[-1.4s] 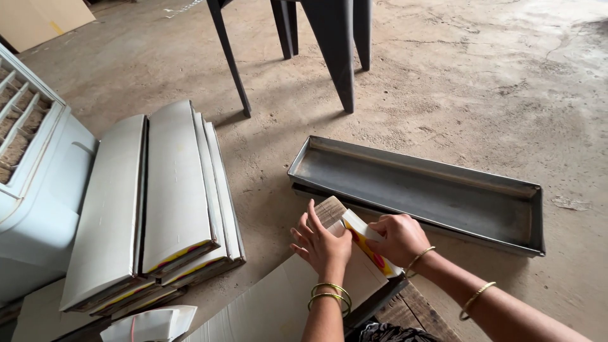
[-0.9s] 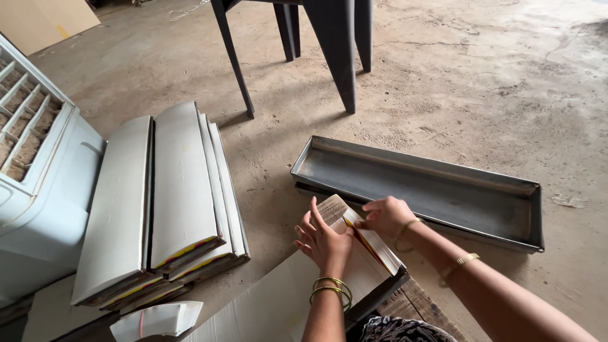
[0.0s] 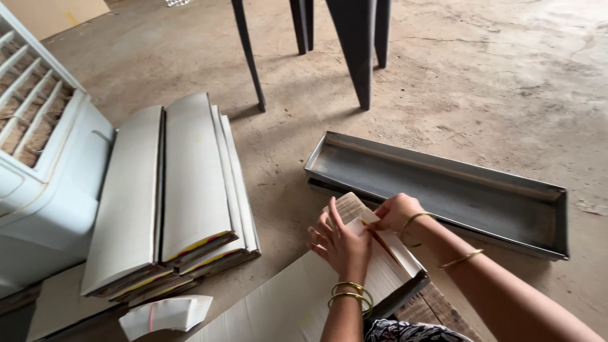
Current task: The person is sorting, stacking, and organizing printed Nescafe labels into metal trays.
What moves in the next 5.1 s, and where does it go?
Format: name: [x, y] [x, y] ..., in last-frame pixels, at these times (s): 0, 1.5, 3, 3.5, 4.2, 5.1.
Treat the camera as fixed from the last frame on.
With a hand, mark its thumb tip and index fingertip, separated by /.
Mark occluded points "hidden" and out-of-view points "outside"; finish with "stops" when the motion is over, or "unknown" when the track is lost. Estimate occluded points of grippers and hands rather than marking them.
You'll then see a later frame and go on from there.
small stack of Nescafe labels: [389, 243] [396, 234] [385, 236] [397, 240] [401, 247] [403, 243]
left hand: [373, 225]/[330, 198] [390, 235]/[354, 196] [370, 228]/[370, 223] [392, 238]/[378, 211] [435, 286]/[399, 233] [423, 250]/[388, 211]
right hand: [369, 229]/[377, 219] [417, 231]/[418, 230] [394, 241]/[398, 242] [403, 240]/[405, 244] [406, 249]/[404, 243] [405, 243]/[405, 243]

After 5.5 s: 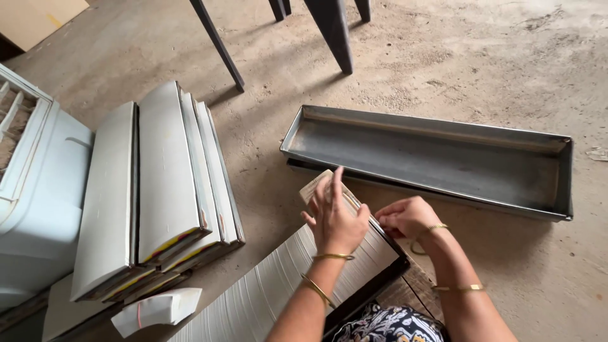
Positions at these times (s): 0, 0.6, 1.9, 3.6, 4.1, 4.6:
long metal tray packed with labels: [271, 293] [267, 294] [248, 328] stops
rubber-banded bundle of labels: hidden hidden [379, 279] outside outside outside
left hand: [370, 205]/[348, 166] [399, 284]/[405, 236] outside outside outside outside
right hand: [379, 218]/[379, 214] [415, 304]/[423, 251] [439, 202]/[420, 192] outside unknown

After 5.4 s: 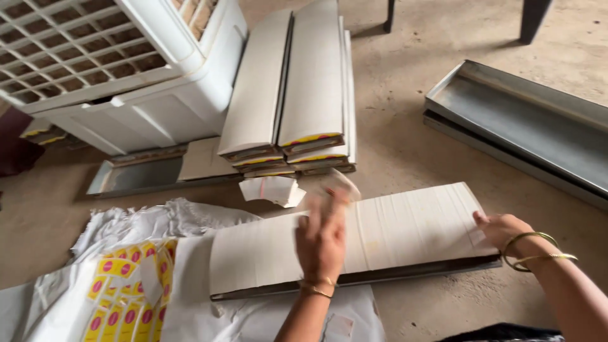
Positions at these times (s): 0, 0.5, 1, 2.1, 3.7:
long metal tray packed with labels: [356, 242] [356, 242] [356, 242] [356, 242] [338, 238]
rubber-banded bundle of labels: [334, 193] [394, 200] [436, 176] [497, 227] [491, 306]
left hand: [338, 215]/[333, 186] [395, 232]/[404, 202] [446, 208]/[447, 184] [511, 258]/[540, 235] [218, 239]/[208, 249]
right hand: [472, 216]/[479, 230] [477, 210]/[486, 231] [500, 219]/[488, 217] outside [462, 213]/[470, 216]

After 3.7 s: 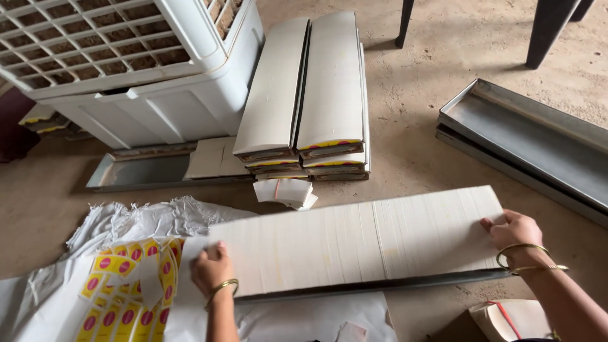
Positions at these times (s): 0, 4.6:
long metal tray packed with labels: [359, 245] [372, 267]
left hand: [222, 242]/[210, 253] [234, 272]/[226, 266]
right hand: [481, 224]/[488, 227] [490, 246]/[489, 241]

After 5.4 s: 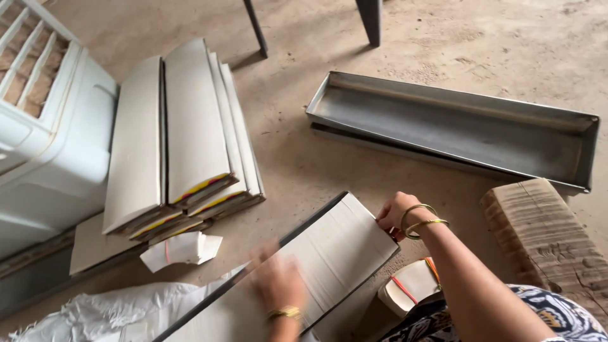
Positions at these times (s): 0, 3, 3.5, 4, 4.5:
left hand: [291, 257]/[270, 241] outside outside outside outside
right hand: [380, 223]/[378, 221] outside outside outside outside

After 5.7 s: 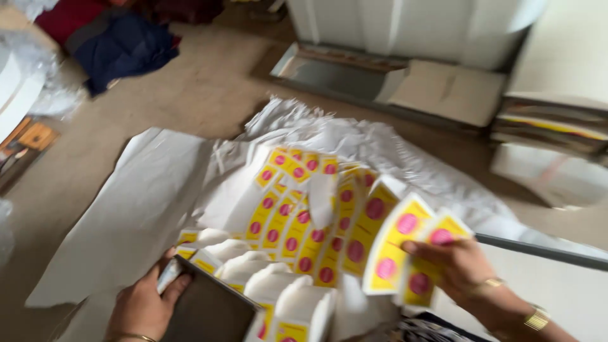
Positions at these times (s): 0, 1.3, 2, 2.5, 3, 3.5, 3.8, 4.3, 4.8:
handful of yellow Nescafe labels: [404, 247] outside outside outside outside outside outside outside outside
rusty metal tray: [209, 306] hidden hidden outside stops
left hand: [182, 275]/[163, 243] outside outside outside outside outside outside outside outside
right hand: [409, 244]/[406, 229] outside outside outside outside outside outside outside outside

